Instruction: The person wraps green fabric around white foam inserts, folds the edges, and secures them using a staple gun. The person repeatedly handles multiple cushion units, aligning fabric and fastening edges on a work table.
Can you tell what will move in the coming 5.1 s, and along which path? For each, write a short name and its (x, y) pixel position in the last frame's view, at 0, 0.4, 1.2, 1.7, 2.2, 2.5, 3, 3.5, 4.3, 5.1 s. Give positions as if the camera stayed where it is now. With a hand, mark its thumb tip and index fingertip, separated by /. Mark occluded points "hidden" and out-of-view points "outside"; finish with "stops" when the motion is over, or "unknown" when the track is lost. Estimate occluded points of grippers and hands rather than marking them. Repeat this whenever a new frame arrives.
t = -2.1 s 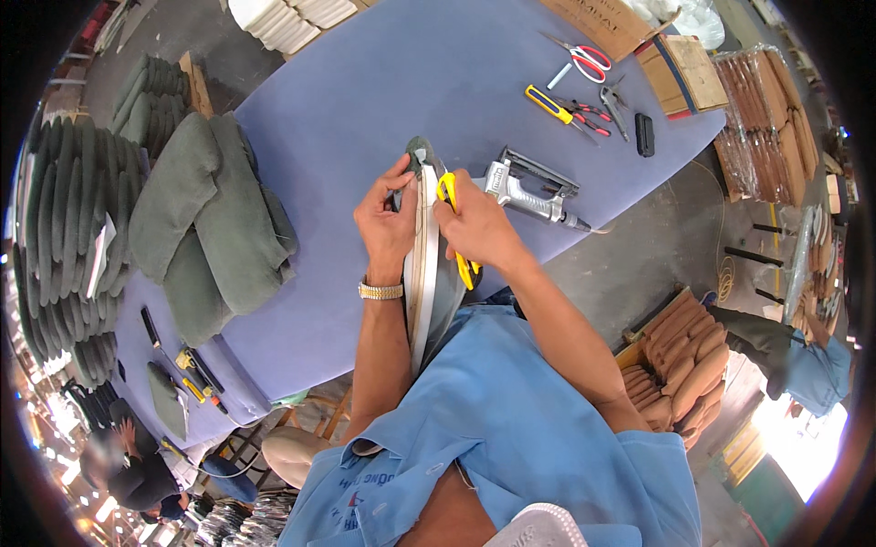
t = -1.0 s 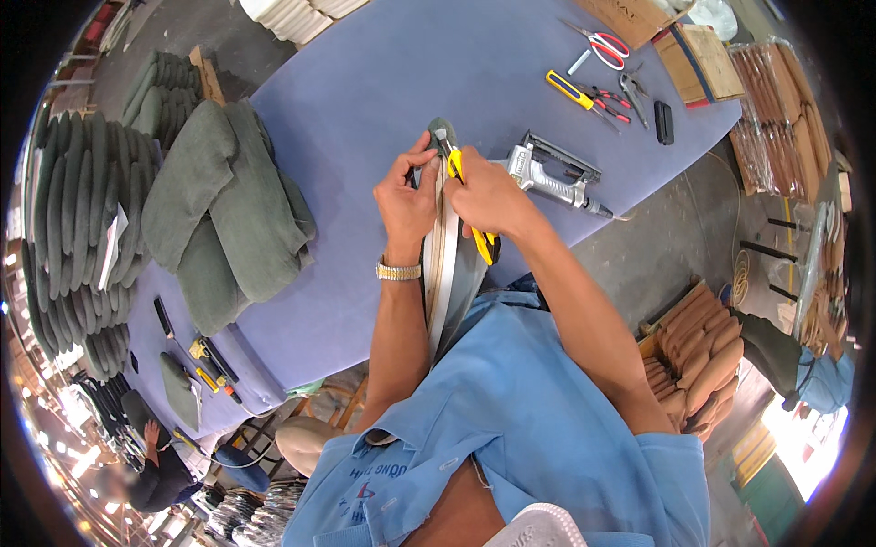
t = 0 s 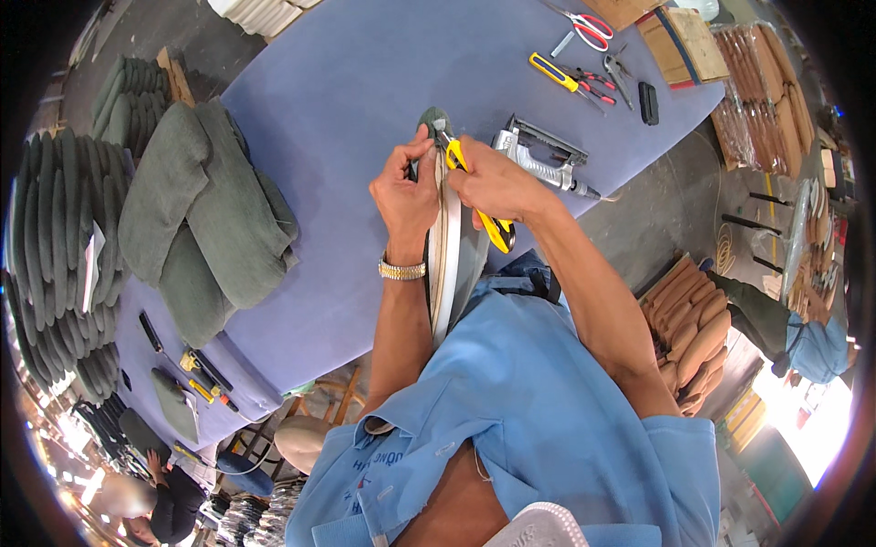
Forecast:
green fabric cushion with white foam insert: (448, 239) (451, 241) (449, 226) (455, 215) (476, 209) (476, 213) (455, 210) (454, 209) (459, 217) (471, 234)
yellow utility knife: (476, 197) (477, 204) (534, 166) (535, 121) (538, 114) (553, 117) stops
left hand: (430, 149)/(429, 146) (433, 147)/(434, 145) (417, 146)/(414, 139) (432, 168)/(426, 148) (454, 177)/(462, 156) (453, 178)/(458, 159) (428, 165)/(426, 162) (432, 161)/(429, 156) (434, 164)/(431, 162) (450, 147)/(446, 147)
right hand: (454, 176)/(459, 172) (456, 184)/(461, 179) (516, 145)/(523, 143) (532, 130)/(538, 111) (533, 116)/(538, 97) (454, 131)/(464, 124) (451, 135)/(457, 143) (450, 133)/(458, 140) (459, 158)/(464, 153) (475, 140)/(471, 122)

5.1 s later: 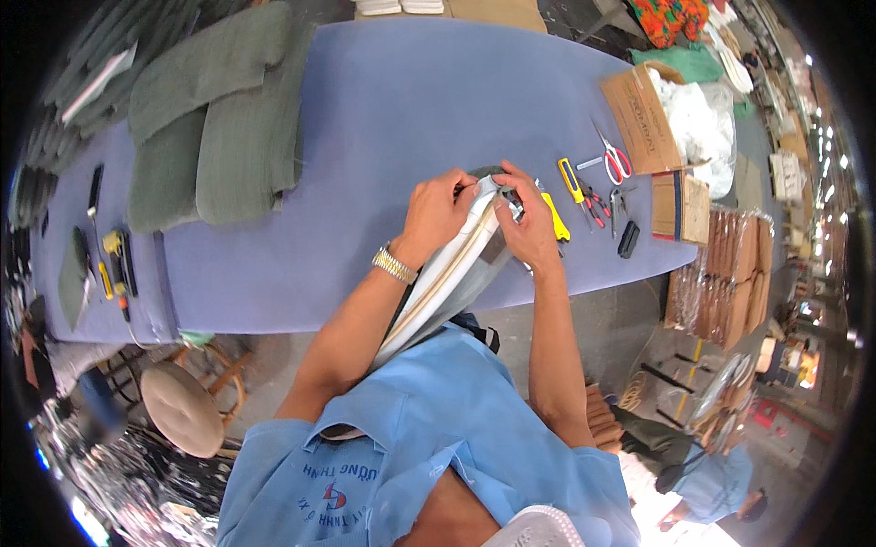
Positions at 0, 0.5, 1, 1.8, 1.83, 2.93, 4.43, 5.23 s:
green fabric cushion with white foam insert: (452, 267) (455, 267) (455, 266) (451, 269) (450, 269) (427, 279) (454, 281) (456, 257)
left hand: (475, 189)/(471, 187) (494, 209)/(486, 175) (484, 184)/(484, 176) (480, 184)/(485, 170) (479, 184)/(485, 169) (451, 208)/(451, 182) (493, 220)/(499, 209) (467, 205)/(466, 189)
right hand: (498, 194)/(503, 179) (494, 183)/(499, 177) (492, 175)/(495, 169) (500, 181)/(491, 163) (499, 180)/(490, 162) (496, 177)/(486, 156) (512, 197)/(515, 191) (488, 196)/(487, 195)

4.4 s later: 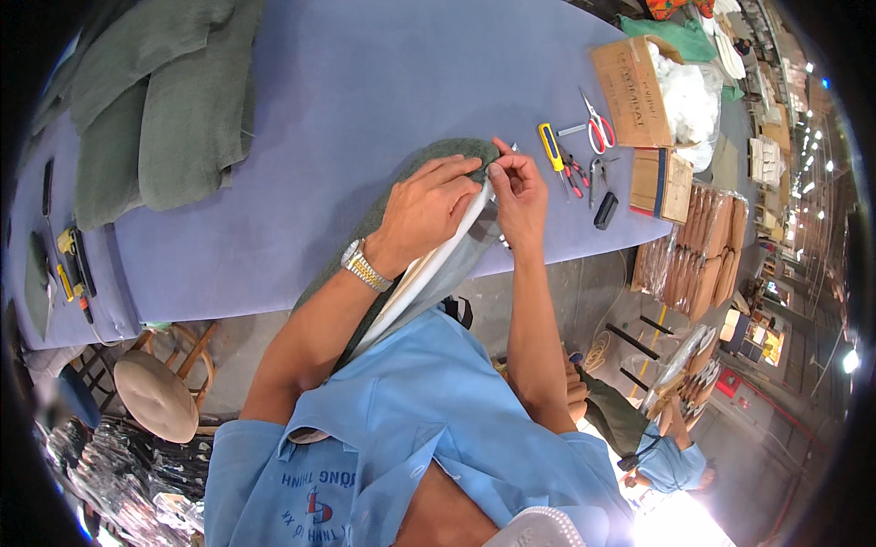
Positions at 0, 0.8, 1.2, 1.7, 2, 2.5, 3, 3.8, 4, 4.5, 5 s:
green fabric cushion with white foam insert: (424, 260) (427, 235) (433, 240) (443, 211) (468, 257) (483, 264) (464, 180) (462, 212) (447, 259) (315, 250) (402, 120)
left hand: (469, 195)/(477, 183) (440, 177)/(440, 158) (456, 210)/(451, 150) (401, 255)/(395, 175) (457, 390)/(368, 278) (492, 309)/(462, 238) (502, 220)/(473, 71) (567, 128)/(509, 127) (407, 176)/(325, 186) (328, 407)/(244, 393) (380, 225)/(340, 214)
right hand: (491, 168)/(494, 161) (464, 166)/(463, 165) (457, 173)/(459, 169) (503, 158)/(492, 131) (527, 180)/(484, 122) (478, 207)/(487, 146) (486, 0)/(433, 21) (408, 63)/(379, 56) (461, 128)/(433, 124) (406, 132)/(383, 150) outside

